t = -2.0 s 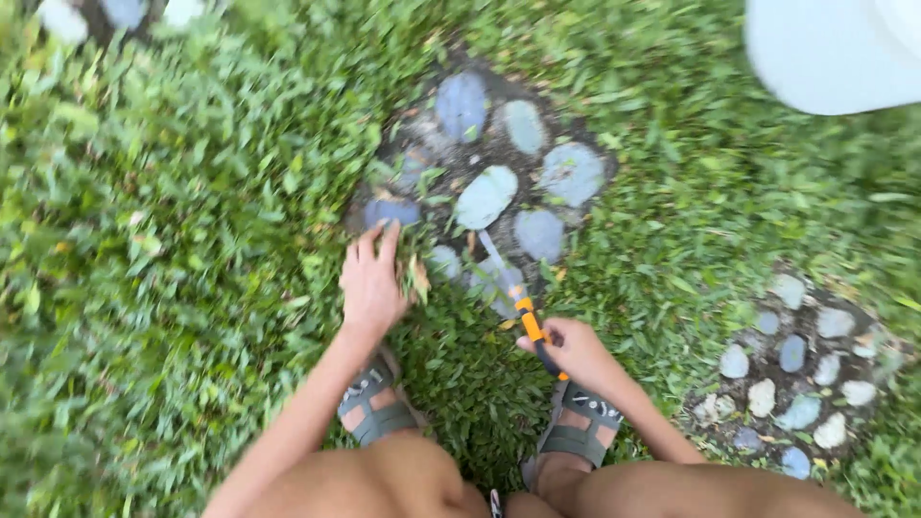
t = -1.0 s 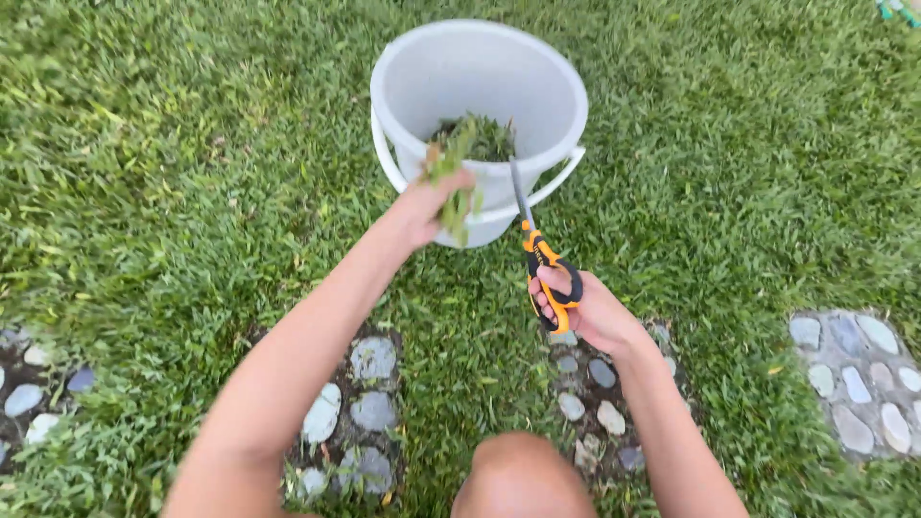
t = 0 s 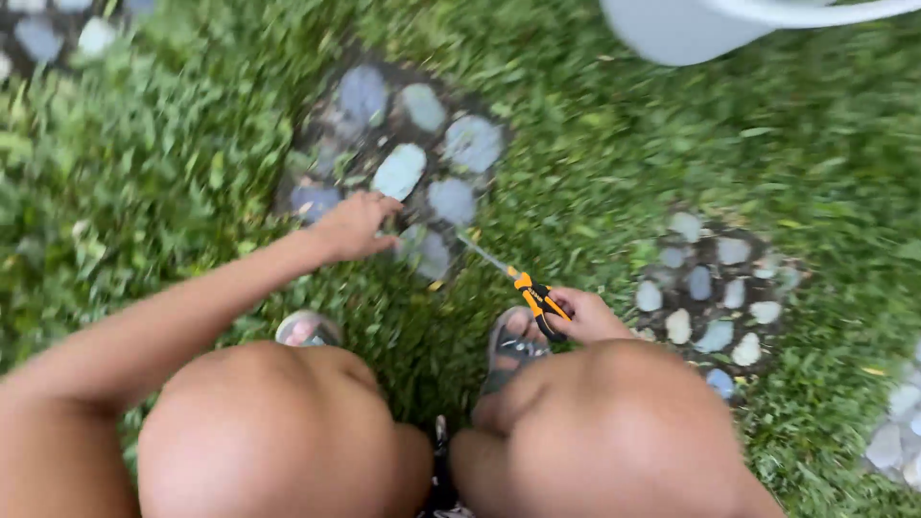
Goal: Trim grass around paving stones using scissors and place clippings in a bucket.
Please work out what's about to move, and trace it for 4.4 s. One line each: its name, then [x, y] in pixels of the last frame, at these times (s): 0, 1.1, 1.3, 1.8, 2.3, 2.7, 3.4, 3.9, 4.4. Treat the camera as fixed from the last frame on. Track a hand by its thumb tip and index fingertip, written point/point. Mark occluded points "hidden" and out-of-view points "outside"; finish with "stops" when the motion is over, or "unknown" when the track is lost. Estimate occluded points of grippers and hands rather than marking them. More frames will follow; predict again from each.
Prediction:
orange and black scissors: [521, 281] [484, 306] [489, 308] [486, 306] [470, 311] [471, 308] [443, 302] [446, 302] [429, 299]
left hand: [394, 244]/[397, 208] [398, 288]/[408, 281] [397, 287]/[409, 281] [395, 290]/[409, 285] [398, 294]/[410, 287] [388, 289]/[401, 280] [367, 279]/[377, 270] [346, 283]/[365, 258] [351, 286]/[359, 280]
right hand: [547, 318]/[548, 312] [505, 342]/[513, 309] [510, 344]/[520, 314] [504, 344]/[512, 312] [492, 340]/[500, 318] [495, 332]/[502, 323] [464, 328]/[471, 317] [458, 339]/[474, 311] [451, 329]/[460, 302]

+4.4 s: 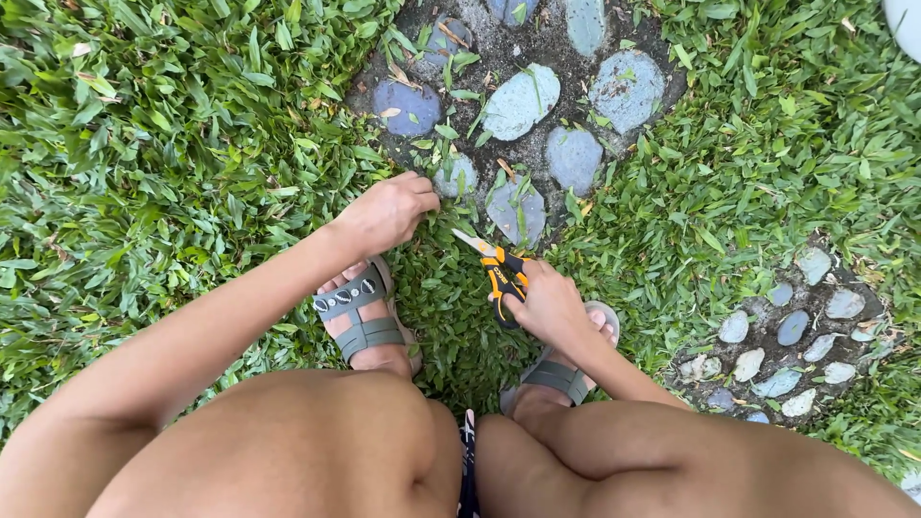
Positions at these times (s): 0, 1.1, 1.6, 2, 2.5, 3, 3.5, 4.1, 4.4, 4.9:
orange and black scissors: [492, 256] [472, 240] [484, 245] [469, 238] [464, 235] [467, 236] [471, 240] [469, 235] [472, 241] [463, 225]
small bunch of grass clippings: hidden [421, 200] [409, 184] [391, 185] [390, 184] [396, 183] [402, 183] [403, 192] [395, 179] [380, 166]
left hand: [416, 215]/[428, 211] [407, 202]/[424, 192] [387, 193]/[407, 174] [381, 185]/[392, 175] [372, 186]/[393, 176] [385, 193]/[405, 186] [388, 185]/[408, 174] [388, 191]/[408, 180] [383, 180]/[404, 173] [377, 175]/[397, 164]
right hand: [507, 298]/[525, 270] [483, 278]/[503, 267] [486, 292]/[517, 278] [474, 281]/[505, 272] [477, 273]/[499, 265] [472, 279]/[505, 267] [491, 280]/[510, 274] [480, 275]/[506, 262] [490, 283]/[505, 277] [468, 268]/[499, 248]

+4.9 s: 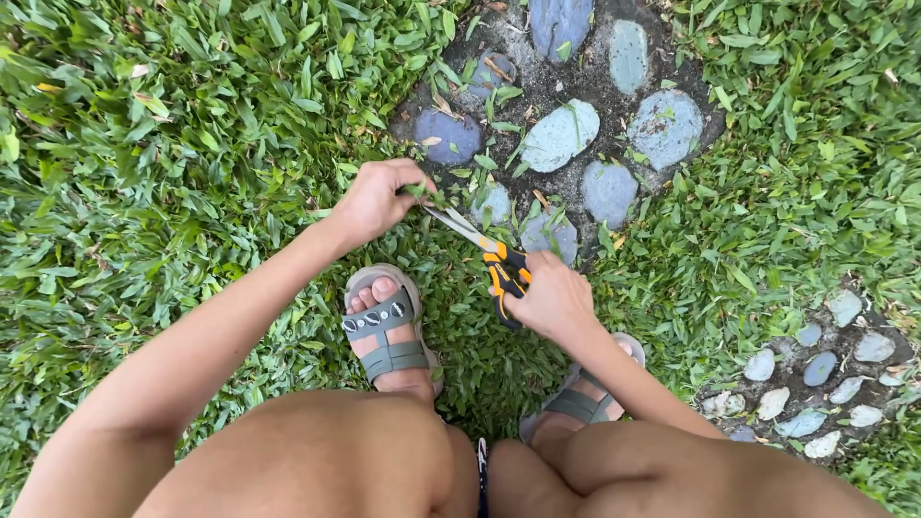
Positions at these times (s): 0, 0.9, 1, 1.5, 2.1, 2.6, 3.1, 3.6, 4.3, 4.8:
orange and black scissors: [494, 250] [475, 237] [465, 232] [496, 227] [507, 229] outside outside [575, 218] [508, 108] [465, 99]
small bunch of grass clippings: [416, 191] [404, 177] [407, 185] [363, 158] [322, 131] [759, 83] hidden hidden hidden hidden
left hand: [412, 199]/[433, 189] [410, 186]/[426, 175] [403, 193]/[426, 182] [387, 168]/[387, 155] [356, 141]/[346, 124] [798, 39]/[786, 48] unknown
right hand: [499, 293]/[529, 274] [470, 282]/[513, 259] [466, 274]/[504, 251] [501, 271]/[540, 231] [518, 265]/[532, 239] [896, 238]/[868, 221] outside [586, 279]/[594, 280] [541, 162]/[568, 99] [508, 135]/[511, 102]

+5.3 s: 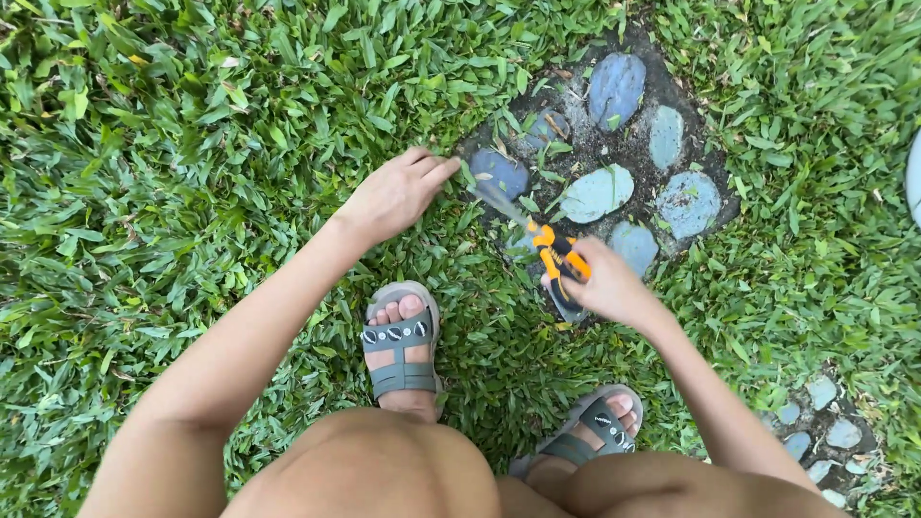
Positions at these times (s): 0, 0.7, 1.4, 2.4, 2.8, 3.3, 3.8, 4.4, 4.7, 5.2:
orange and black scissors: [541, 235] [531, 275] [494, 243] [495, 239] [490, 235] [493, 234] [494, 231] [473, 211] [480, 219] [569, 262]
left hand: [438, 190]/[453, 163] [432, 203]/[447, 192] [420, 195]/[434, 187] [414, 199]/[424, 188] [415, 200]/[424, 187] [415, 204]/[425, 189] [413, 202]/[424, 189] [410, 199]/[420, 186] [413, 201]/[422, 188] [480, 196]/[464, 153]
right hand: [563, 278]/[576, 254] [537, 313]/[558, 315] [494, 277]/[526, 288] [497, 274]/[530, 284] [482, 267]/[529, 284] [486, 261]/[521, 282] [490, 255]/[523, 281] [462, 236]/[506, 256] [489, 254]/[521, 261] [554, 301]/[581, 310]

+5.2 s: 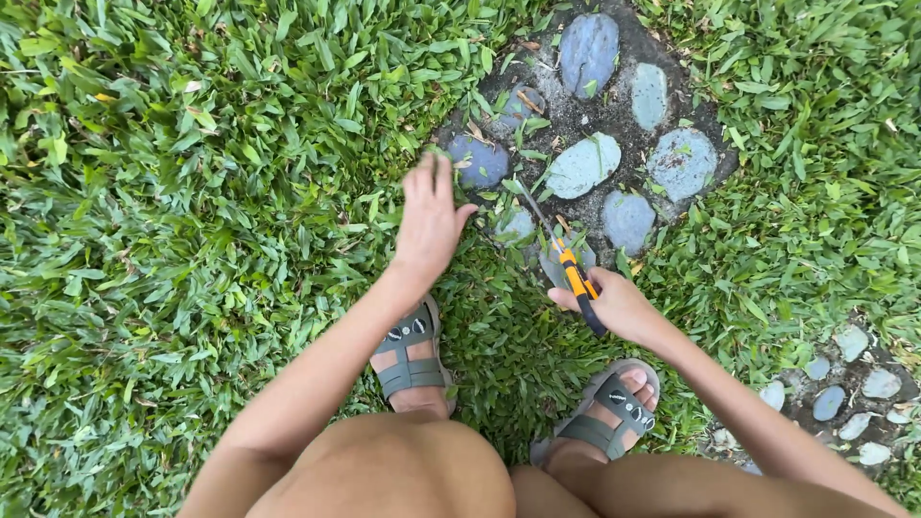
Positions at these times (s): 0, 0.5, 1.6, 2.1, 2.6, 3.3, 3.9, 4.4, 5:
orange and black scissors: [566, 256] [627, 262] [651, 286] [597, 310] [585, 294] [546, 276] [734, 261] outside outside
small bunch of grass clippings: hidden hidden [547, 294] [448, 219] [463, 234] [460, 231] [685, 210] outside hidden
left hand: [465, 200]/[443, 159] [487, 196]/[465, 145] [516, 310]/[543, 299] [449, 225]/[450, 219] [464, 241]/[464, 234] [460, 239]/[458, 231] [500, 290]/[521, 285] outside [803, 115]/[811, 92]
right hand: [552, 298]/[582, 303] [618, 304]/[653, 290] [651, 327]/[676, 315] [623, 346]/[641, 304] [618, 320]/[621, 296] [583, 297]/[586, 277] [706, 289]/[733, 295] outside outside/[918, 285]

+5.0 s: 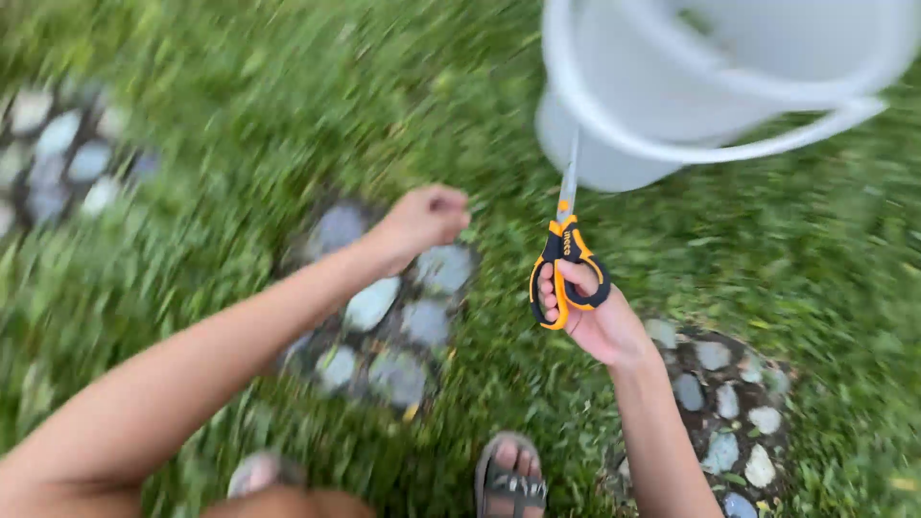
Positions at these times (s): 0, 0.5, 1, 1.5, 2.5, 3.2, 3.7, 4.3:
orange and black scissors: [563, 224] [396, 286] [359, 256] [342, 250] [362, 238] [329, 263] [326, 271] [314, 263]
left hand: [465, 219]/[468, 208] [311, 288]/[277, 234] [278, 259]/[282, 250] [257, 251]/[256, 241] [279, 280]/[251, 236] [257, 266]/[258, 261] [224, 276]/[232, 275] [261, 295]/[252, 266]
right hand: [566, 265]/[548, 274] [417, 321]/[425, 304] [383, 290]/[390, 242] [369, 273]/[371, 251] [386, 263]/[389, 240] [360, 291]/[358, 248] [361, 283]/[356, 264] [349, 284]/[342, 243]

